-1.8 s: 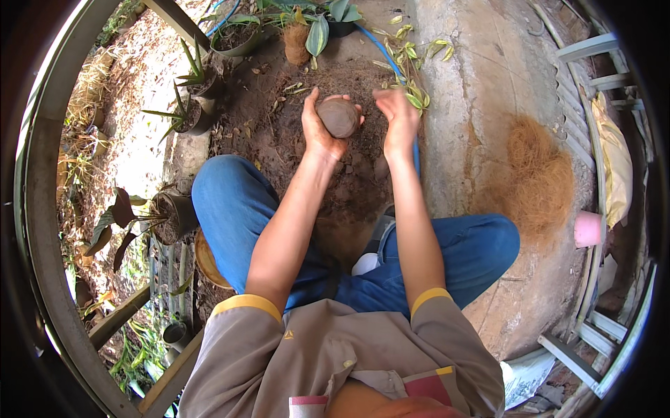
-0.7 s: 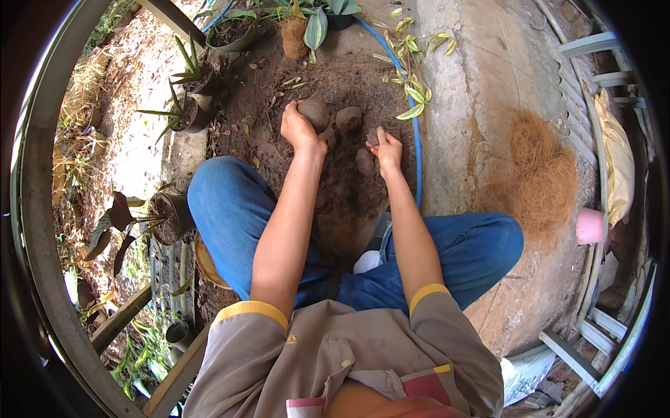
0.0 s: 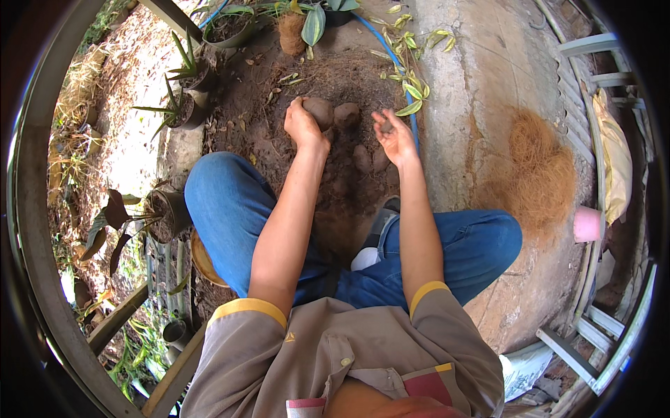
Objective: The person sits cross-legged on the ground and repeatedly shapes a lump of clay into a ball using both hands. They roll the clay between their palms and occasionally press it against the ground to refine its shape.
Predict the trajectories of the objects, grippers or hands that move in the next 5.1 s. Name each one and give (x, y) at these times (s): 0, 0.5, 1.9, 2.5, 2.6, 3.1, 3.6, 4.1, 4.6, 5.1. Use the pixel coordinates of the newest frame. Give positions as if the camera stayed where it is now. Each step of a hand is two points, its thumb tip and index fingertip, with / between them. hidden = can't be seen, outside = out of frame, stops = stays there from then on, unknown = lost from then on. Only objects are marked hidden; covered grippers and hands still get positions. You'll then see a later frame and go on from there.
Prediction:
large clay ball: (316, 114) (318, 113) (321, 114) (320, 116) (319, 115) (318, 118) (327, 122) (344, 121) (352, 119) (360, 131)
small clay lump: (385, 125) (381, 119) (361, 136) (367, 135) (372, 137) (379, 127) (381, 121) (388, 110) (379, 122) (378, 140)
left hand: (297, 99)/(307, 100) (299, 98)/(309, 99) (302, 99)/(312, 100) (302, 101)/(311, 101) (301, 101)/(310, 101) (302, 101)/(311, 102) (310, 106)/(321, 106) (329, 95)/(346, 103) (337, 89)/(343, 81) (337, 82)/(338, 60)
right hand: (397, 110)/(385, 114) (390, 110)/(380, 110) (360, 127)/(357, 122) (370, 121)/(366, 124) (377, 118)/(375, 132) (387, 106)/(381, 114) (392, 98)/(385, 110) (400, 92)/(382, 93) (390, 93)/(365, 81) (386, 86)/(349, 100)

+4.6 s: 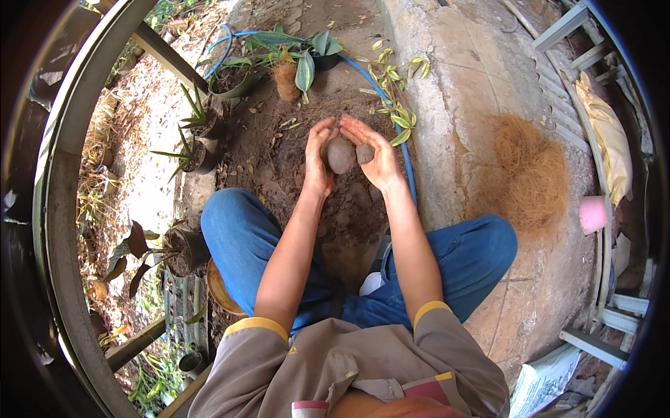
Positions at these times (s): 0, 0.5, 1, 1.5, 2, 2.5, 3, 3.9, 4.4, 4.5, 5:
large clay ball: (340, 155) (345, 163) (341, 137) (337, 138) (334, 138) (342, 134) (342, 136) (345, 145) (336, 145) stops
small clay lump: (364, 154) (362, 168) hidden hidden hidden hidden hidden hidden hidden hidden hidden
left hand: (323, 129)/(330, 121) (318, 123)/(320, 104) (360, 146)/(339, 113) (330, 129)/(335, 113) (324, 128)/(332, 114) (361, 148)/(343, 112) (352, 140)/(344, 117) (345, 136)/(343, 122) (324, 136)/(330, 121) (321, 134)/(327, 119) (325, 125)/(327, 120)
right hand: (369, 126)/(348, 119) (362, 120)/(333, 137) (354, 124)/(344, 117) (351, 130)/(344, 113) (338, 140)/(340, 115) (356, 130)/(349, 113) (362, 127)/(351, 116) (358, 122)/(350, 120) (351, 123)/(349, 124) (358, 119)/(357, 119) (364, 123)/(364, 118)

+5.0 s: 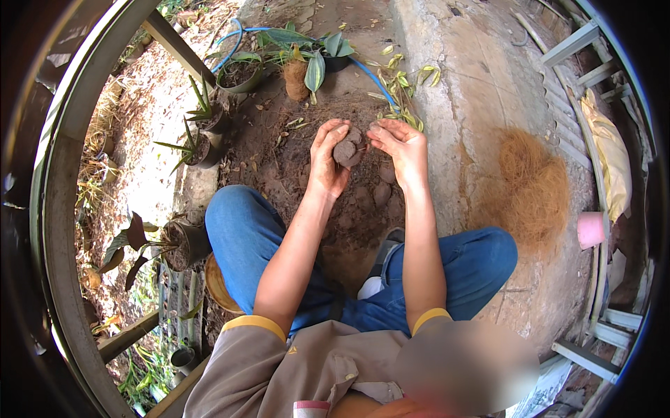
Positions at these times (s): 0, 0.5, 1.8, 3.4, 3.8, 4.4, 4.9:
large clay ball: (348, 148) (353, 145) (356, 140) (350, 152) (350, 148) (361, 141) (366, 137)
left hand: (337, 127)/(339, 122) (358, 135)/(352, 124) (373, 154)/(355, 118) (339, 132)/(350, 118) (334, 125)/(352, 121) (382, 156)/(356, 111) (362, 140)/(351, 111)
right hand: (377, 128)/(376, 123) (389, 117)/(375, 113) (380, 129)/(362, 115) (353, 144)/(345, 116) (350, 156)/(349, 113) (372, 132)/(368, 118) (392, 125)/(375, 109)

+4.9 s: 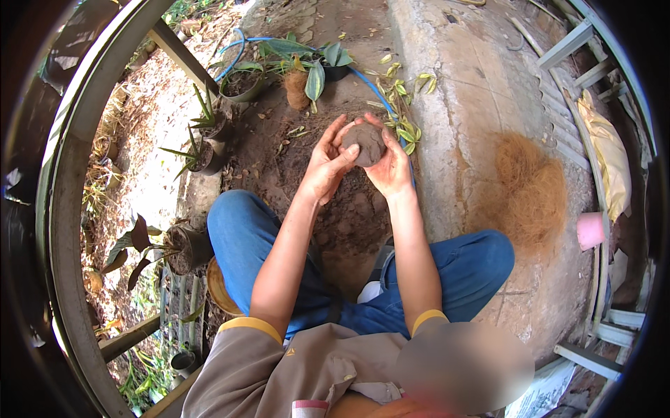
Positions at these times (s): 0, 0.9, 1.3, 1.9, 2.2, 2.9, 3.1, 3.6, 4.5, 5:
large clay ball: (362, 144) (347, 162) (353, 172) (354, 169) (346, 165) (352, 160) (360, 152) (360, 168) (360, 163) (355, 162)
left hand: (358, 147)/(348, 119) (303, 132)/(330, 124) (299, 121)/(320, 116) (317, 126)/(352, 134) (304, 129)/(341, 136) (308, 110)/(349, 123) (309, 118)/(342, 121) (326, 124)/(350, 133) (316, 127)/(345, 128) (299, 119)/(335, 127)
right hand: (387, 132)/(371, 117) (348, 144)/(341, 139) (357, 139)/(338, 147) (361, 136)/(344, 142) (357, 133)/(339, 143) (350, 130)/(344, 135) (368, 119)/(352, 129) (373, 134)/(353, 146) (366, 132)/(355, 143) (365, 143)/(350, 141)

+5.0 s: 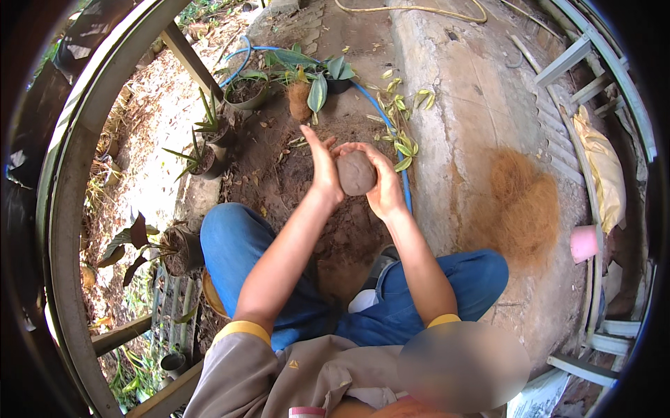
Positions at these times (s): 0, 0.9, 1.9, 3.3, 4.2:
large clay ball: (355, 172) (356, 178) (368, 178) stops
left hand: (304, 129)/(337, 138) (322, 137)/(365, 148) (329, 139)/(341, 129) (338, 134)/(369, 148) (351, 133)/(372, 149)
right hand: (366, 154)/(351, 152) (356, 158)/(350, 159) (381, 138)/(354, 145) (400, 133)/(369, 136) (374, 139)/(378, 118)

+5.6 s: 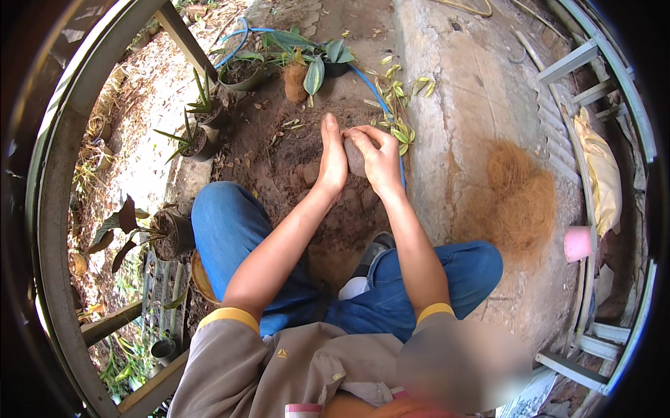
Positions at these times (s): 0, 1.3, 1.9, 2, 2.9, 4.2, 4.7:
left hand: (323, 118)/(335, 114) (347, 141)/(364, 138) (308, 110)/(337, 119) (313, 113)/(317, 111) (312, 111)/(348, 116) (317, 115)/(350, 125) (325, 114)/(358, 123)
right hand: (352, 130)/(347, 131) (348, 138)/(349, 140) (370, 119)/(348, 126) (359, 127)/(336, 138) stops

